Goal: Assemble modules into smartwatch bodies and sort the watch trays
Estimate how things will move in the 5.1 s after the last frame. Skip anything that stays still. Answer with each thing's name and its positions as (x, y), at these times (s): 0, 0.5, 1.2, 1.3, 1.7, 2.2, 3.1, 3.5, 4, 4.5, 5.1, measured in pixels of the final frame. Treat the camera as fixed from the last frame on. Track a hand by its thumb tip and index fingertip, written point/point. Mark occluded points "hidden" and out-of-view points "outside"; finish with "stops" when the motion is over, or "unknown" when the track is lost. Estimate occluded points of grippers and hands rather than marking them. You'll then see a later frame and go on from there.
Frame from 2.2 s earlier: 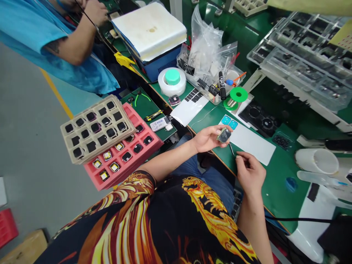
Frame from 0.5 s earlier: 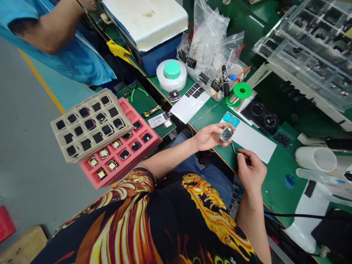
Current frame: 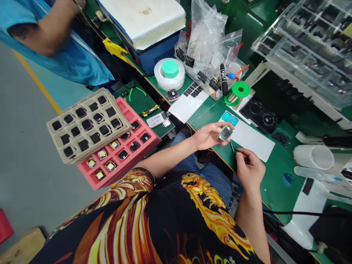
pale green smartwatch body with module: (225, 133) (225, 133) (225, 134) (225, 134) (225, 134) (225, 134) (226, 134) (225, 134) (230, 135) (240, 146) (256, 156)
left hand: (222, 130)/(233, 129) (222, 130)/(232, 130) (222, 130)/(233, 130) (222, 130)/(233, 130) (222, 130)/(233, 130) (222, 131)/(233, 130) (222, 131)/(232, 130) (223, 131)/(233, 130) (229, 135)/(233, 131) (243, 152)/(235, 143) (247, 162)/(257, 157)
right hand: (238, 152)/(237, 150) (238, 152)/(237, 150) (238, 152)/(237, 150) (238, 153)/(237, 150) (238, 153)/(237, 149) (238, 153)/(237, 149) (238, 153)/(237, 150) (238, 152)/(237, 150) (236, 153)/(234, 150) (249, 157)/(247, 154) (245, 160)/(258, 156)

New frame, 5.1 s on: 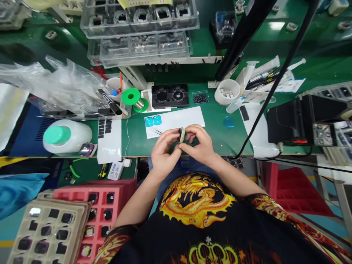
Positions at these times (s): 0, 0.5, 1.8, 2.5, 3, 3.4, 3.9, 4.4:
pale green smartwatch body with module: (182, 135) (177, 141) (176, 148) (180, 152) (184, 150) (183, 150) (181, 151) (180, 149)
left hand: (181, 145)/(180, 136) (180, 146)/(175, 135) (173, 146)/(175, 140) (180, 153)/(179, 144) (181, 151)/(182, 143) (180, 149)/(182, 143) (178, 148)/(181, 142) (176, 149)/(178, 142)
right hand: (179, 144)/(184, 132) (176, 148)/(179, 143) (184, 142)/(180, 144) (181, 147)/(185, 149) (184, 143)/(187, 145) (184, 143)/(187, 144) (183, 143)/(187, 146) (178, 142)/(186, 147)

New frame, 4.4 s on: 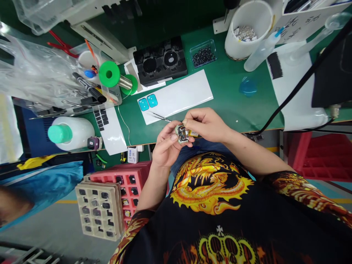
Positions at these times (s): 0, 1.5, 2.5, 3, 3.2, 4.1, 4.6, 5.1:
pale green smartwatch body with module: (183, 133) (176, 131) (179, 130) (180, 130) (179, 130) (174, 128) (176, 129) (181, 131)
left hand: (178, 135)/(180, 124) (177, 137)/(173, 124) (183, 137)/(176, 124) (190, 130)/(183, 118) (189, 129)/(184, 118) (182, 127)/(180, 117) (181, 127)/(185, 119) (184, 128)/(189, 123)
right hand: (178, 126)/(190, 130) (182, 132)/(182, 133) (184, 129)/(184, 132) (186, 126)/(187, 128) (187, 126)/(187, 127) (184, 126)/(183, 126) (185, 125)/(185, 128) (190, 125)/(191, 129)

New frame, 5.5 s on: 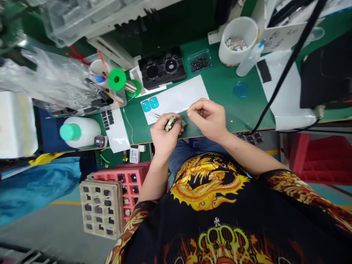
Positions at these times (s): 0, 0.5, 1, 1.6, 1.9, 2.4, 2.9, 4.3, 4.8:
pale green smartwatch body with module: (172, 124) (165, 122) (168, 122) (179, 130) (178, 131) (175, 127) (175, 128) (172, 127) (171, 130)
left hand: (180, 120)/(180, 118) (178, 118)/(172, 114) (178, 117)/(176, 114) (174, 123)/(179, 120) (175, 127)/(178, 122) (176, 129)/(175, 120) (177, 130)/(175, 121) (172, 131)/(168, 122) (167, 130)/(167, 124)
right hand: (188, 114)/(187, 115) (175, 128)/(172, 116) (178, 125)/(175, 124) (181, 124)/(180, 124) (181, 124)/(179, 125) (180, 125)/(177, 128) (178, 126)/(175, 129) (177, 134)/(170, 131) (177, 134)/(175, 137)

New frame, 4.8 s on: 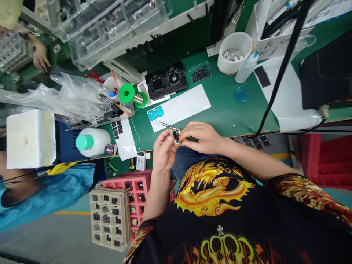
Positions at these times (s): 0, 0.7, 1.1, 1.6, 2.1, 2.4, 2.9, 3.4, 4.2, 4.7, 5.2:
pale green smartwatch body with module: (176, 136) (183, 138) (184, 134) (182, 136) (183, 137) (181, 133) (182, 134) (178, 133) (185, 141) (187, 154) (195, 154)
left hand: (173, 136)/(172, 131) (180, 135)/(182, 133) (181, 136)/(181, 131) (185, 140)/(182, 131) (186, 140)/(184, 131) (185, 137)/(182, 130) (185, 138)/(182, 132) (182, 137)/(177, 130) unknown
right hand: (182, 140)/(180, 143) (183, 135)/(180, 135) (182, 134)/(181, 129) (182, 135)/(181, 134) (183, 135)/(183, 135) (183, 133)/(182, 131) (184, 135)/(184, 135) (182, 138)/(182, 136) (187, 142)/(184, 142) (188, 153)/(183, 155) (195, 153)/(192, 152)

